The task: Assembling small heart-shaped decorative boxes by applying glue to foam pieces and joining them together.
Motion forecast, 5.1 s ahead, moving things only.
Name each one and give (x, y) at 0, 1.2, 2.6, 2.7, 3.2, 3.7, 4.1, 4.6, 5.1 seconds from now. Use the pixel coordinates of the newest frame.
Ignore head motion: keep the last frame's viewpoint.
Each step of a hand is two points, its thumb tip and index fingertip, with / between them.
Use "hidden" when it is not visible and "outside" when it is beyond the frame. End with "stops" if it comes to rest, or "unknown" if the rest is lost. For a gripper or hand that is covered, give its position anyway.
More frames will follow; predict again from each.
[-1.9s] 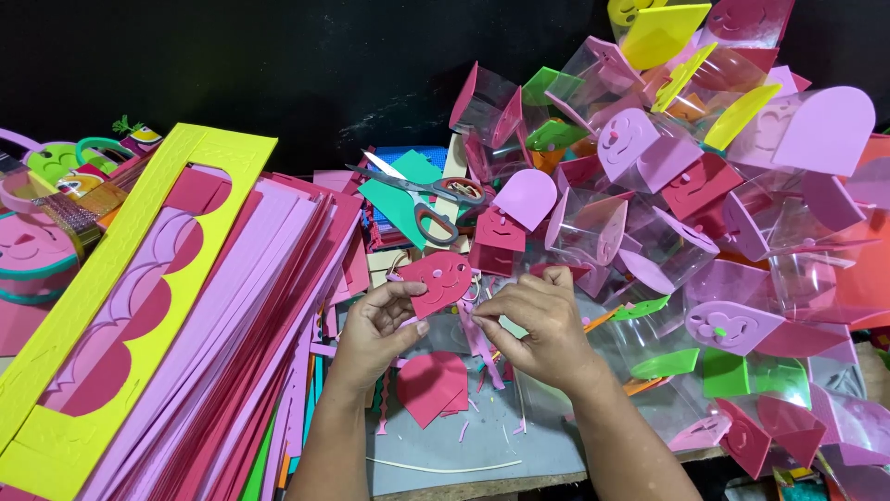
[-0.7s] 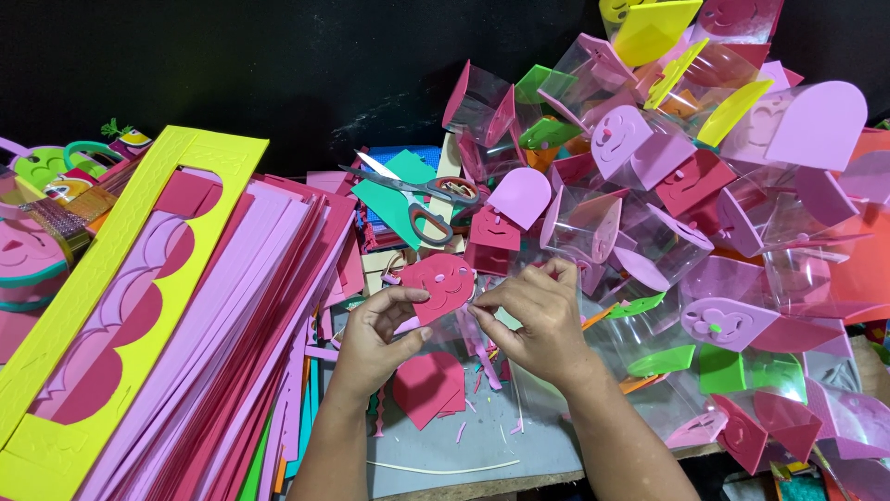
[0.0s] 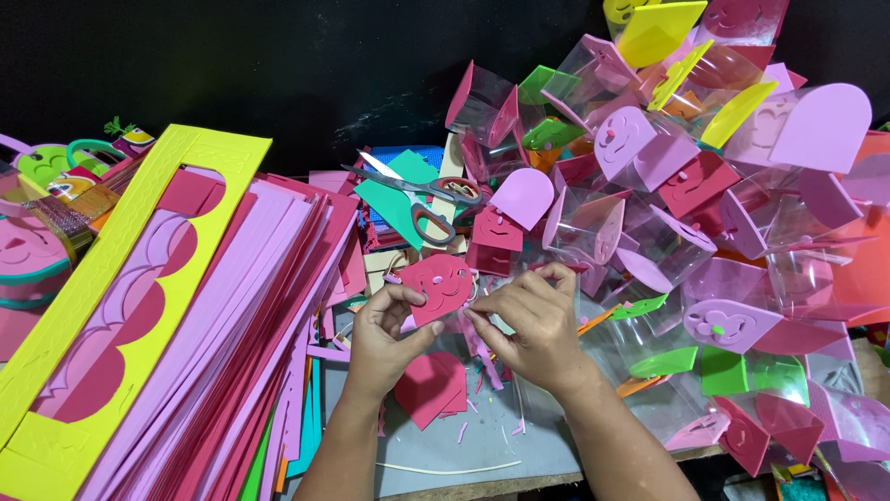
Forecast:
left hand: (440, 327)/(423, 303) (436, 327)/(419, 321) (437, 330)/(407, 331) (437, 330)/(407, 331) (405, 309)/(399, 305) (425, 301)/(430, 283) (418, 299)/(420, 284) (418, 302)/(419, 288) (423, 304)/(427, 286)
right hand: (471, 305)/(473, 312) (468, 309)/(472, 313) (463, 316)/(467, 321) (463, 315)/(467, 320) (463, 315)/(465, 324) (459, 315)/(462, 331) (462, 309)/(468, 312) stops

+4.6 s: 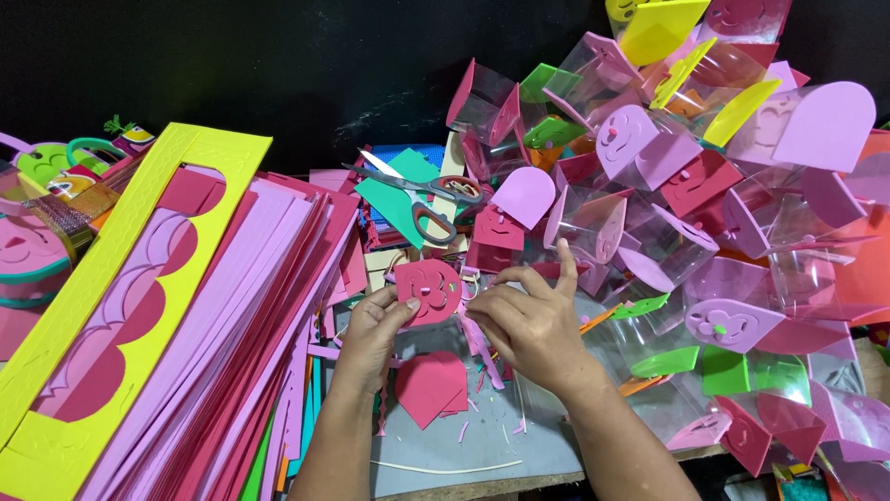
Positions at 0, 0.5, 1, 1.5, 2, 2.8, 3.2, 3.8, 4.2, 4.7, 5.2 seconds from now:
red foam face piece with clear plastic strip: (428, 291) (432, 296) (433, 304) (430, 303) (430, 306) (434, 315) (432, 316) (435, 318) (436, 323) (438, 330) (432, 334)
left hand: (419, 301)/(420, 288) (424, 304)/(428, 285) (423, 312)/(437, 291) (442, 323)/(441, 295) (439, 329)/(439, 302) (424, 332)/(425, 298) (423, 324)/(420, 301) (427, 318)/(425, 291) (432, 321)/(434, 292) (435, 327)/(439, 297) (432, 326)/(432, 301)
right hand: (469, 308)/(471, 310) (473, 306)/(474, 312) (459, 318)/(472, 320) (459, 321)/(470, 323) (464, 318)/(473, 317) (472, 321)/(475, 320) (468, 326)/(471, 324) (473, 326)/(475, 317) (470, 328)/(475, 308) (471, 332)/(473, 291) (464, 338)/(464, 291)

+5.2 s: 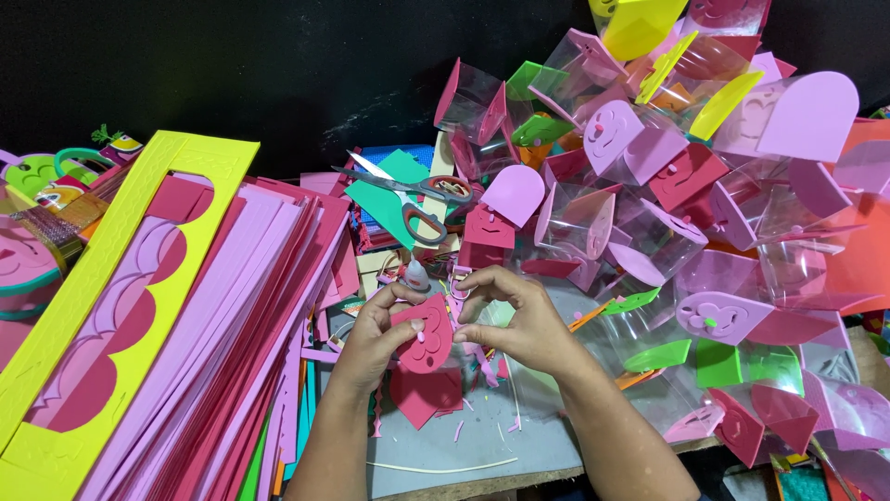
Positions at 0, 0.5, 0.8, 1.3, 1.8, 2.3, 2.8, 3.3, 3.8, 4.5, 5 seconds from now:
red foam face piece with clear plastic strip: (424, 334) (424, 343) (426, 347) (428, 352) (431, 359) (430, 359) (424, 351) (422, 343) (420, 328) stops
left hand: (424, 326)/(424, 301) (426, 334)/(425, 310) (427, 338)/(427, 314) (429, 341)/(429, 317) (429, 344)/(429, 322) (434, 337)/(430, 324) (429, 328)/(423, 319) (422, 318)/(415, 310) (413, 305)/(403, 297) (421, 309)/(412, 301) (420, 307)/(411, 300)
right hand: (455, 337)/(455, 290) (457, 337)/(455, 283) (455, 339)/(451, 289) (457, 341)/(449, 296) (458, 341)/(447, 302) (455, 341)/(447, 304) (448, 331)/(453, 318) (446, 318)/(444, 311) (443, 312)/(428, 294) (449, 310)/(439, 285) (448, 307)/(440, 299)

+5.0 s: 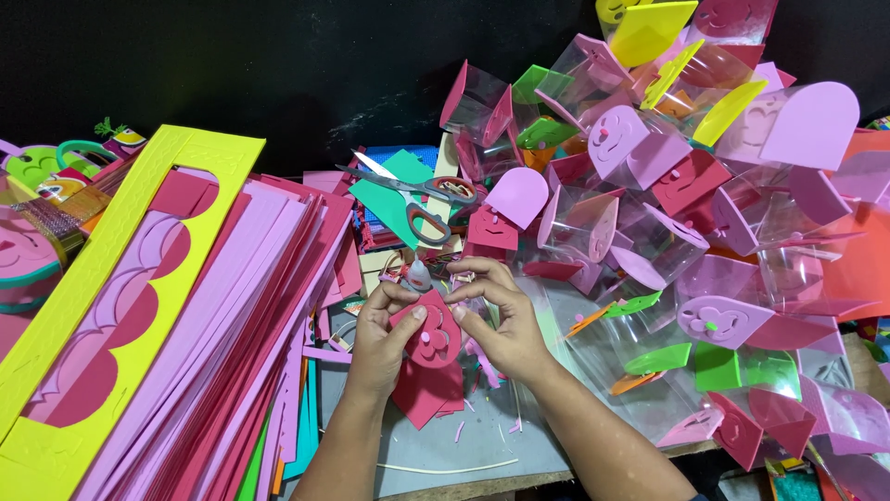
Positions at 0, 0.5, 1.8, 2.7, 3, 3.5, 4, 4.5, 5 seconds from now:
red foam face piece with clear plastic strip: (430, 331) (412, 309) (438, 300) (434, 323) stops
left hand: (424, 308)/(415, 301) (396, 290)/(390, 279) (425, 307)/(436, 282) (432, 299)/(434, 323) (432, 300)/(433, 325) (432, 304)/(434, 327) (434, 305)/(435, 330) (427, 311)/(438, 318) (433, 307)/(436, 330)
right hand: (454, 307)/(445, 299) (415, 359)/(427, 289) (439, 342)/(445, 270) (427, 364)/(438, 295) stops

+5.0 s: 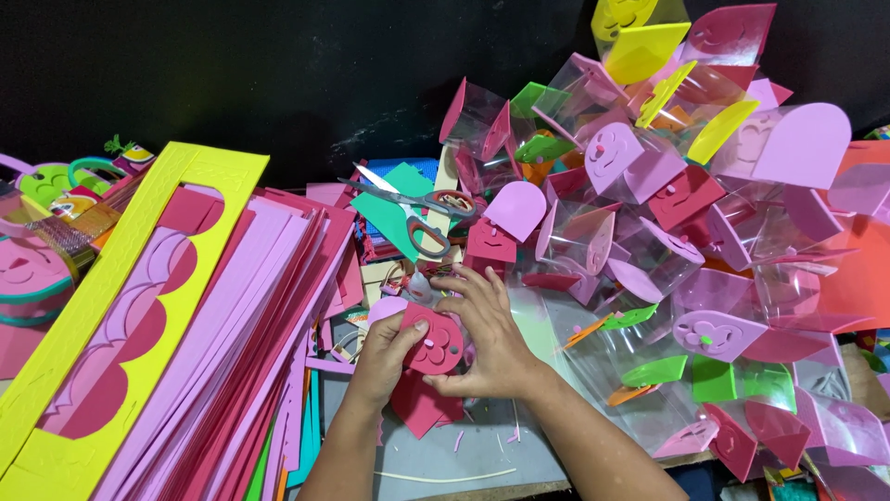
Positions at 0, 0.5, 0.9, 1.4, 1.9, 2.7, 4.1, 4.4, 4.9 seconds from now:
red foam face piece with clear plastic strip: (431, 341) (433, 340) (432, 338) (432, 336) (428, 330) (430, 335) (418, 324) (463, 323) (476, 316)
left hand: (432, 321)/(435, 344) (434, 323)/(432, 345) (434, 320)/(431, 342) (433, 315)/(432, 340) (422, 311)/(433, 322) (429, 319)/(439, 326) (399, 308)/(419, 308) (408, 314)/(399, 298) (426, 401)/(412, 377)
right hand: (424, 380)/(434, 313) (424, 380)/(434, 314) (424, 380)/(435, 311) (421, 372)/(432, 308) (424, 365)/(437, 303) (425, 369)/(434, 301) (471, 303)/(473, 266) (487, 308)/(493, 260) (486, 313)/(476, 281)

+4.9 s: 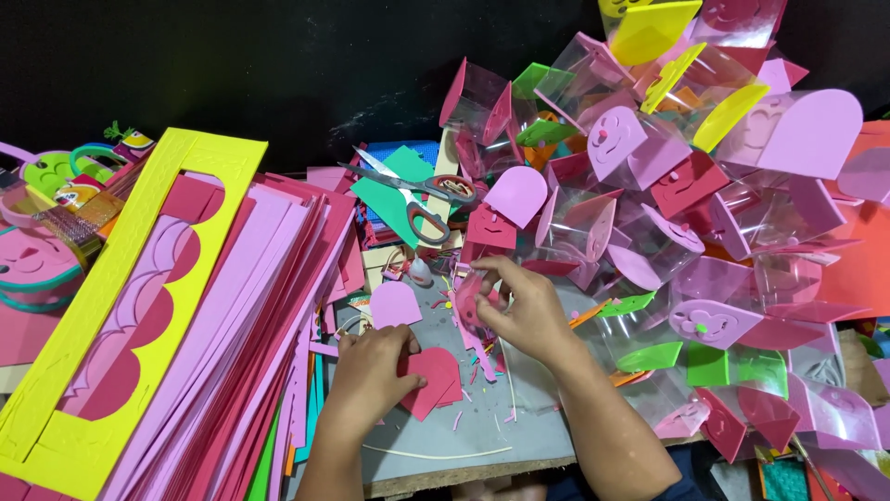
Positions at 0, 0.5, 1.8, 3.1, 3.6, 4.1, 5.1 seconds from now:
red foam face piece with clear plastic strip: (473, 302) (459, 340) (460, 332) stops
plain red arched foam piece: (430, 380) (398, 327) (366, 261) (438, 338) (433, 347) stops
small white glue bottle: (420, 271) (420, 271) (420, 270) (500, 263) (498, 266) (499, 268) (496, 278)
left hand: (424, 382)/(412, 359) (411, 308)/(405, 285) (353, 266)/(367, 261) (432, 310)/(442, 317) (429, 314)/(439, 331) (430, 316)/(438, 334) (423, 313)/(434, 328)
right hand: (483, 299)/(473, 268) (448, 323)/(447, 300) (416, 286)/(423, 268) (492, 272)/(490, 250) (499, 266)/(489, 263) (495, 270)/(489, 268) (489, 281)/(487, 272)

